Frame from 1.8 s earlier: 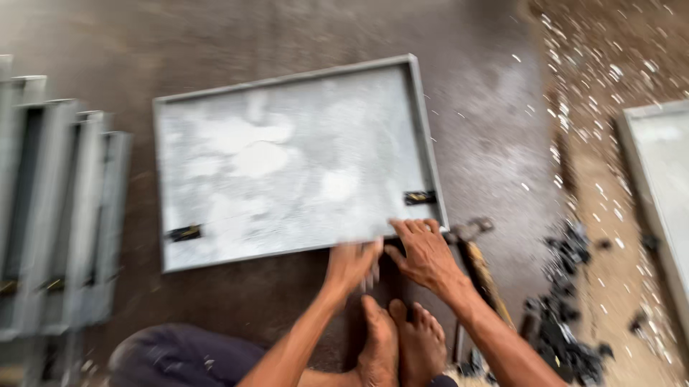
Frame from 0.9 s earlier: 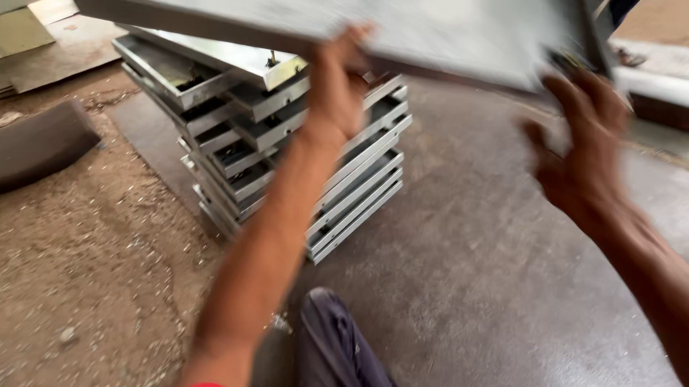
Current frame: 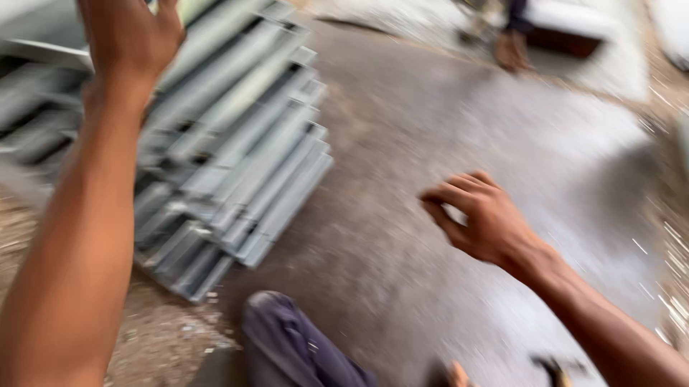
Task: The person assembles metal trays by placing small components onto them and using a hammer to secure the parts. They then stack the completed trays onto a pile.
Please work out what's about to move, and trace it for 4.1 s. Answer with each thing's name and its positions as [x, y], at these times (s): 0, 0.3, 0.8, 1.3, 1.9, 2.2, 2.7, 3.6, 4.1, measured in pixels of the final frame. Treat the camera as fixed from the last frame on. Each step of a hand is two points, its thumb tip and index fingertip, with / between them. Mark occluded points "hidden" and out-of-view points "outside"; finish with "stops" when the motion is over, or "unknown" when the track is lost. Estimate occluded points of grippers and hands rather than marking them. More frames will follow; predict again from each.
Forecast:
shallow metal tray with white patch: outside outside outside outside [408, 267] [377, 268] [354, 274] stops
black latch with brass bolt: hidden hidden hidden hidden hidden hidden outside outside [474, 292]
left hand: outside/[165, 6] [433, 306]/[437, 296] outside outside [429, 354]/[414, 327] [393, 377]/[369, 364] outside outside [426, 301]/[431, 296]
right hand: [429, 208]/[423, 199] [502, 308]/[499, 298] outside outside outside outside outside outside [529, 354]/[529, 348]

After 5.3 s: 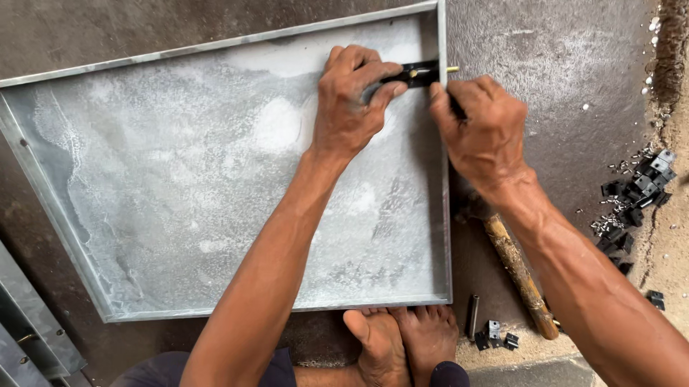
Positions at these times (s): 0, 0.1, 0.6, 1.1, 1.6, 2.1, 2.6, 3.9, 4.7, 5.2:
wooden-handled ball-peen hammer: [512, 263] [512, 263] [526, 269] [498, 159] [484, 140] [645, 215] [613, 215] outside outside hidden
black latch with brass bolt: [416, 74] [416, 74] [426, 88] [411, 99] [404, 96] [457, 91] stops
thin steel punch: [473, 316] [473, 316] [473, 316] [473, 316] [473, 316] [466, 210] [456, 42] [601, 275] stops
thick steel cylindrical punch: hidden hidden hidden hidden hidden hidden hidden [599, 288] [476, 39] [479, 40]
left hand: [406, 90]/[398, 73] [410, 85]/[403, 69] [415, 95]/[408, 80] [410, 95]/[400, 92] [405, 90]/[397, 84] [488, 316]/[494, 315] [452, 50]/[464, 34] [578, 316]/[597, 317] [464, 52]/[480, 27] [468, 56]/[482, 27]
right hand: [435, 93]/[447, 94] [431, 92]/[443, 90] [534, 316]/[567, 305] [500, 209]/[500, 221] [497, 197]/[501, 222] [621, 270]/[593, 291] [597, 265]/[576, 283] outside/[666, 329] [688, 287]/[629, 290] outside/[653, 263]

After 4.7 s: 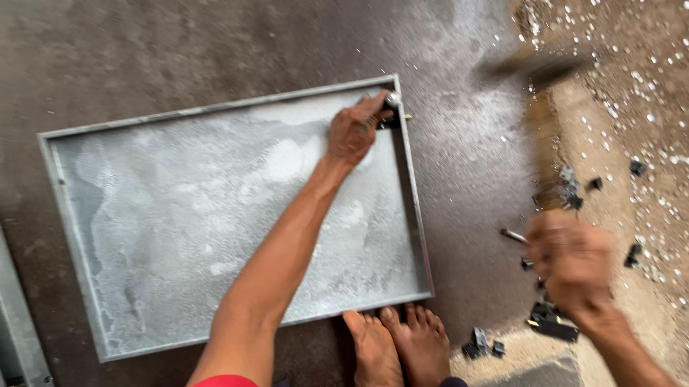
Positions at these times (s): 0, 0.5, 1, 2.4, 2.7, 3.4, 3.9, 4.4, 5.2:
shallow metal tray with white patch: [242, 215] [242, 215] [242, 215] [247, 161] [256, 226] [246, 217] stops
wooden-handled ball-peen hammer: [544, 145] [584, 112] [507, 256] [463, 362] [500, 372] [457, 254] [376, 159] [399, 149] [405, 163]
thick steel cylindrical punch: [391, 102] [392, 101] [437, 152] [527, 200] stops
left hand: [385, 108]/[390, 93] [387, 110]/[390, 90] [431, 156]/[439, 150] [230, 215]/[212, 228] [331, 319]/[318, 329] [330, 146]/[320, 125] [373, 114]/[348, 86] [376, 120]/[347, 90] [377, 123]/[353, 73]
right hand: [556, 218]/[533, 239] [547, 186]/[523, 200] [512, 302]/[521, 310] [374, 140]/[374, 129] [471, 248]/[473, 236] [502, 280]/[506, 256] [444, 211]/[446, 239] [452, 210]/[452, 238] [451, 219]/[449, 239]

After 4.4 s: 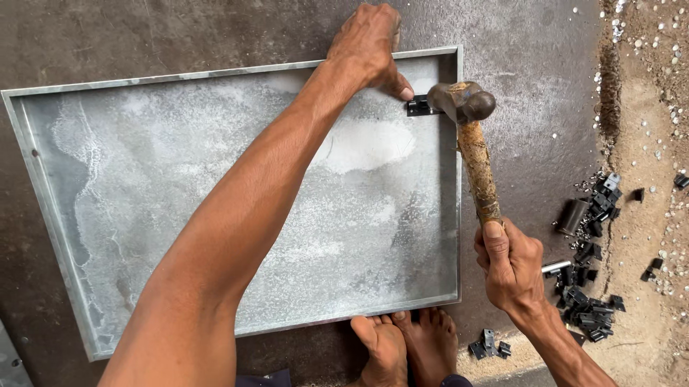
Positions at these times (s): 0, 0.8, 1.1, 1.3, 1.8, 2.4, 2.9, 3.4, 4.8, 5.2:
shallow metal tray with white patch: [250, 199] [250, 199] [250, 199] [250, 199] [250, 199] [250, 199] [276, 91] [119, 143] [206, 125] [206, 125]
wooden-handled ball-peen hammer: [478, 172] [467, 180] [601, 181] [477, 181] [514, 247] [510, 210] [513, 206] stops
black latch with brass bolt: [574, 356] [574, 356] [574, 356] [574, 356] [574, 356] [574, 356] [574, 356] [574, 356] [524, 291] [526, 298]
left hand: [413, 97]/[385, 52] [414, 101]/[394, 31] [412, 99]/[395, 21] [407, 104]/[392, 26] [409, 88]/[418, 57] [343, 133]/[323, 155] [207, 130]/[174, 97] [339, 327]/[333, 313] [489, 318]/[479, 308] [473, 307]/[465, 300]
right hand: [492, 226]/[482, 250] [487, 232]/[475, 248] [531, 252]/[502, 254] [504, 226]/[488, 252] [523, 283]/[507, 301] [542, 261]/[554, 253] [406, 228]/[430, 184] [308, 278]/[313, 251] [515, 291]/[517, 281] [512, 302]/[525, 288]

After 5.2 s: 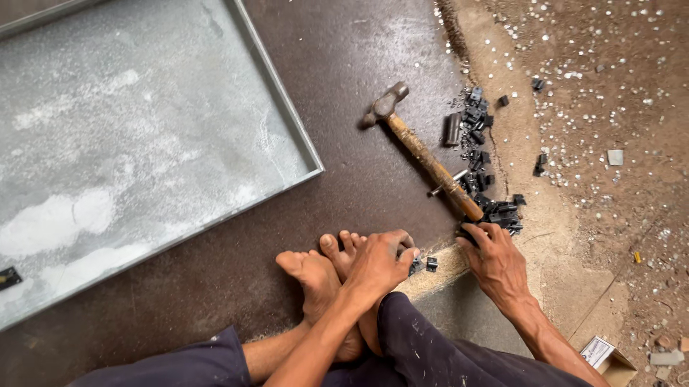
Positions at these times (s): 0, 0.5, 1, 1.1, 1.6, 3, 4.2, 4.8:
wooden-handled ball-peen hammer: [423, 156] [423, 156] [423, 156] [423, 156] [423, 156] [423, 156] [423, 156] [402, 159]
black latch with brass bolt: [469, 234] [483, 233] [388, 197] [367, 189] [250, 146] [291, 149] [300, 135] [298, 141]
left hand: [417, 250]/[411, 248] [443, 249]/[446, 228] [478, 244]/[482, 237] [477, 248]/[479, 239] [260, 163]/[261, 144] [294, 152]/[292, 141] [302, 144]/[296, 138] [302, 149]/[294, 146]
right hand: [460, 243]/[468, 227] [474, 170]/[478, 163] [478, 146]/[479, 146] [476, 139]/[475, 139] [328, 156]/[331, 152] [330, 181]/[332, 174] [350, 148]/[361, 137] [414, 198]/[418, 204]

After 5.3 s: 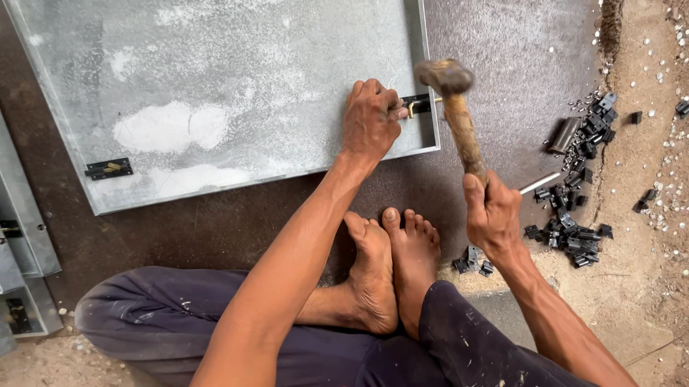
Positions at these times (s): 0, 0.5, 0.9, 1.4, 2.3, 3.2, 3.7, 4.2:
wooden-handled ball-peen hammer: [463, 134] [594, 183] [617, 218] [564, 224] [495, 142] [544, 258] [507, 188] [664, 202]
black latch with brass bolt: [412, 105] [429, 107] stops
thin steel punch: [538, 184] [538, 184] [542, 186] [510, 159] [435, 96] [529, 232] stops
thick steel cylindrical punch: [563, 134] [563, 134] [563, 134] [563, 134] [563, 134] [467, 97] [418, 78] [423, 101]
left hand: [404, 111]/[399, 109] [467, 148]/[469, 143] [519, 191]/[533, 180] [481, 112]/[487, 111] [423, 96]/[433, 83] [575, 144]/[595, 142] [415, 90]/[425, 72] [411, 101]/[421, 86]
right hand: [472, 180]/[473, 199] [567, 227]/[545, 242] [593, 264]/[567, 279] [549, 269]/[529, 282] [514, 194]/[518, 217] [542, 293]/[530, 312] [517, 242]/[514, 266] [579, 208]/[547, 217]

